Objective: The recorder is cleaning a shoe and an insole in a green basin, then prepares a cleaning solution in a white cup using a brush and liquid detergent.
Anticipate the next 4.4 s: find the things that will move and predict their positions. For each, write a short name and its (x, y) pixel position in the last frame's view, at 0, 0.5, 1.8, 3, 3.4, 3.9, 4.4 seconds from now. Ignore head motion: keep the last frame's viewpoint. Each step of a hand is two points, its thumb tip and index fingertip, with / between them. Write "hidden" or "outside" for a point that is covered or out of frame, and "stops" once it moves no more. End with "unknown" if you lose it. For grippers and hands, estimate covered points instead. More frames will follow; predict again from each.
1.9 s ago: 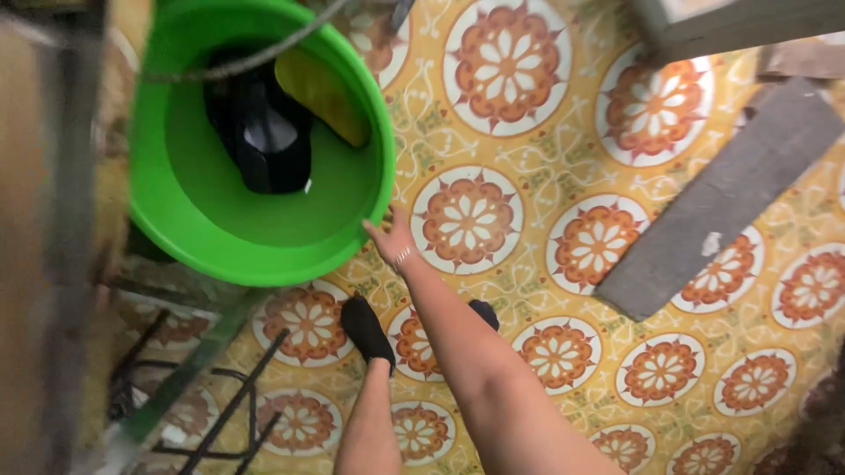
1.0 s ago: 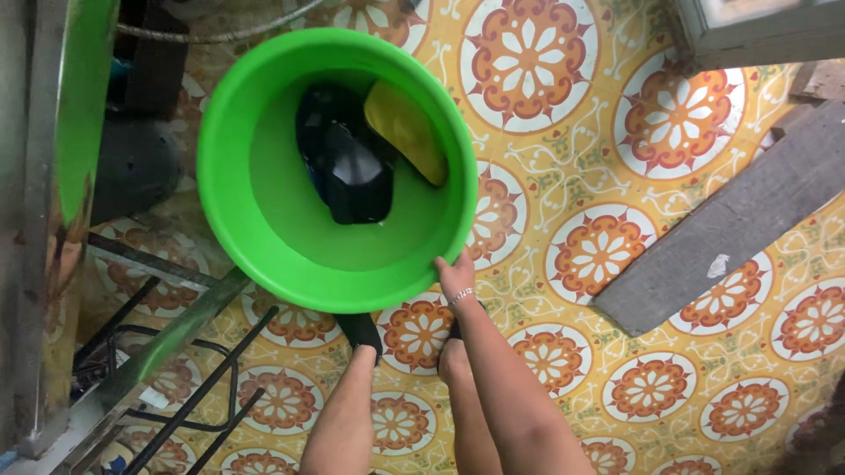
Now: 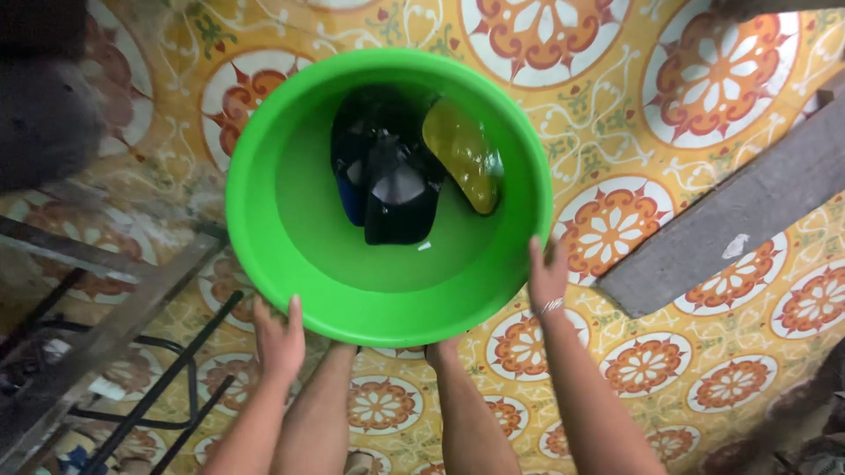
green plastic basin: (389, 198) (429, 221) outside (638, 338) (611, 329) (602, 338) (559, 394)
wet black caps: (385, 166) (421, 193) (735, 421) (545, 244) (475, 181) (440, 176) (465, 91)
yellow and dark scouring sponge: (462, 153) (495, 173) outside (820, 208) (743, 140) (689, 125) (675, 225)
left hand: (296, 304)/(256, 297) (301, 275)/(300, 274) (384, 424)/(430, 365) (279, 66)/(301, 61) (271, 69)/(292, 61) (292, 104)/(281, 65) (395, 212)/(282, 90)
right hand: (532, 241)/(545, 238) (575, 228)/(582, 201) unknown

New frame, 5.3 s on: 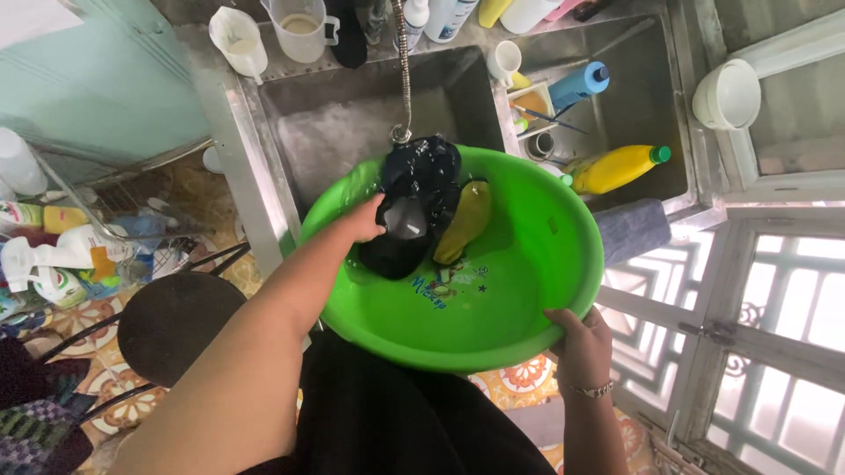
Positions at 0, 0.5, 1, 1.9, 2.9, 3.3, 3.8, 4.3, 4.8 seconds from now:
green plastic basin: (453, 260) (454, 259) (449, 259) (449, 257) (417, 266) (434, 266) (507, 276) (495, 286) (481, 286)
wet black caps: (411, 206) (394, 209) (378, 198) (398, 228) (429, 235) (439, 230) (427, 215) (441, 204) (438, 212)
yellow and dark scouring sponge: (463, 222) (440, 219) (431, 216) (426, 211) (384, 214) (403, 212) (467, 165) (486, 175) (484, 179)
left hand: (382, 229)/(383, 192) (366, 216)/(371, 214) (355, 211)/(356, 213) (379, 237)/(377, 238) (418, 257)/(442, 244) (415, 258)/(440, 245) (408, 246)/(402, 212) (446, 264)/(461, 226) (480, 334)/(471, 298)
right hand: (553, 312)/(555, 300) (552, 303)/(553, 294) (542, 300)/(544, 291) (526, 289)/(533, 273) (455, 294)/(470, 264) (469, 308)/(484, 283) (594, 373)/(608, 354) (567, 400)/(576, 383) (554, 390)/(558, 378)

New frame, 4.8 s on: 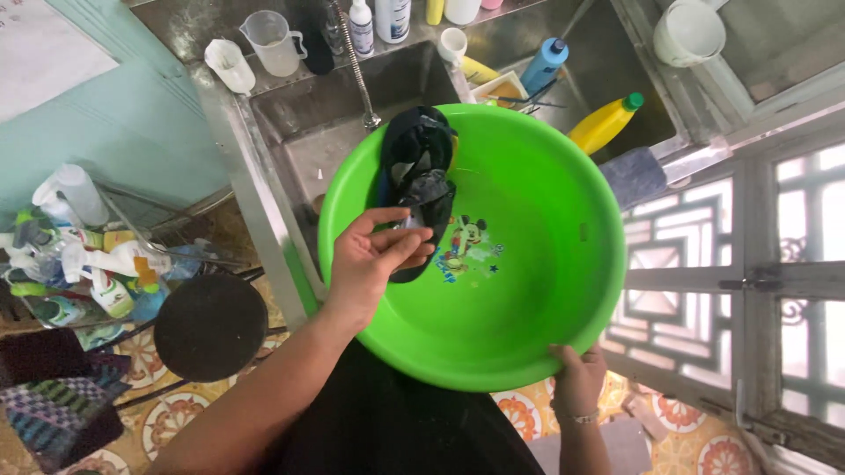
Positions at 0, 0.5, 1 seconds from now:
wet black caps: (417, 178) (430, 188) (437, 184)
left hand: (418, 240)/(411, 212) (425, 290)/(421, 282) (435, 237)/(398, 198)

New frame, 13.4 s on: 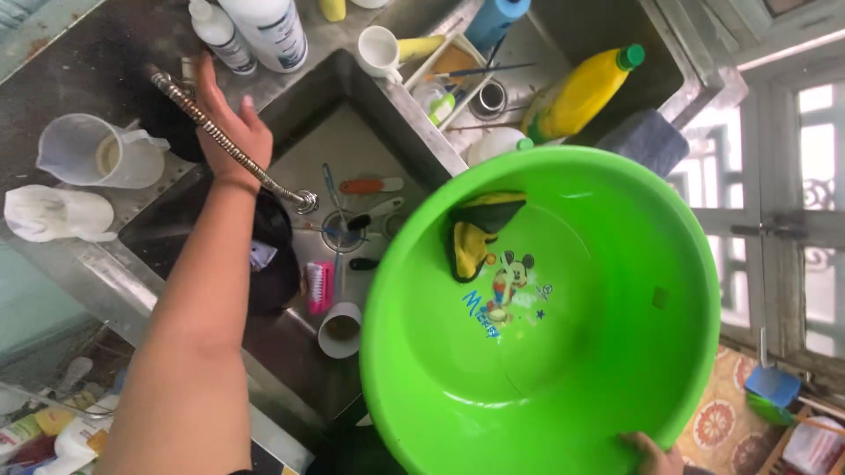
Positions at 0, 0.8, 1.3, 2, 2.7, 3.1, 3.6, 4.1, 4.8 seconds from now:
green plastic basin: hidden (556, 348) (553, 327) (559, 324) (552, 311) (553, 315) (558, 319) (552, 306) (549, 316)
yellow and dark scouring sponge: hidden (501, 266) (401, 329) (407, 377) (590, 358) (548, 257) (535, 388) (574, 223) (566, 360)
left hand: (251, 101)/(201, 53) (407, 407)/(388, 361) (399, 399)/(382, 350) (404, 409)/(382, 357) (421, 398)/(394, 351) (423, 401)/(395, 353) (422, 398)/(399, 350) (429, 400)/(400, 348) (422, 400)/(395, 355)

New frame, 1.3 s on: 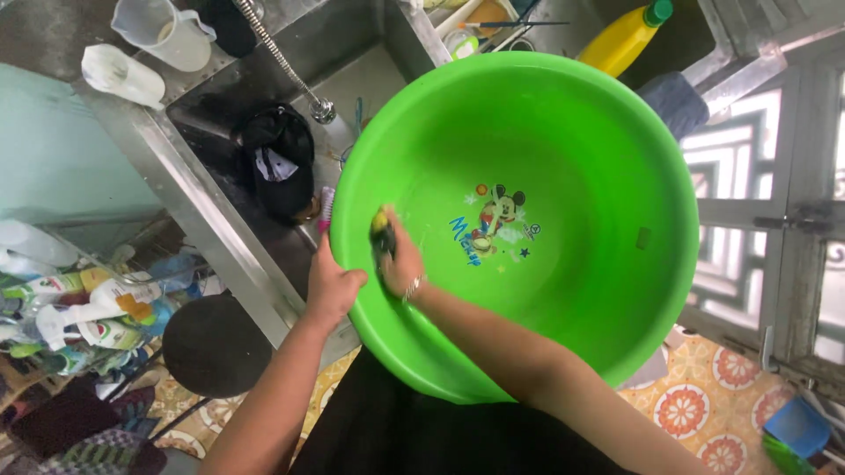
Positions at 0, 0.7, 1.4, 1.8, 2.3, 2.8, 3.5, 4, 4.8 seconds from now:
green plastic basin: (514, 227) (520, 224) (517, 216) (516, 217) (519, 218) (516, 207) (512, 218) stops
yellow and dark scouring sponge: (383, 235) (377, 264) (564, 294) (536, 192) (507, 317) (568, 164) (544, 301) (400, 194) (419, 300)
left hand: (362, 270)/(353, 226) (366, 281)/(352, 230) (382, 273)/(364, 229) (382, 274)/(364, 229) (381, 269)/(366, 224) (387, 270)/(368, 221) (381, 270)/(363, 229) (374, 277)/(358, 237) (372, 288)/(355, 251)
right hand: (387, 247)/(391, 203) (375, 276)/(380, 229) (564, 311)/(523, 293) (543, 209)/(517, 172) (524, 317)/(477, 307) (564, 182)/(548, 157) (533, 315)/(565, 283) (410, 223)/(414, 180) (422, 307)/(428, 285)

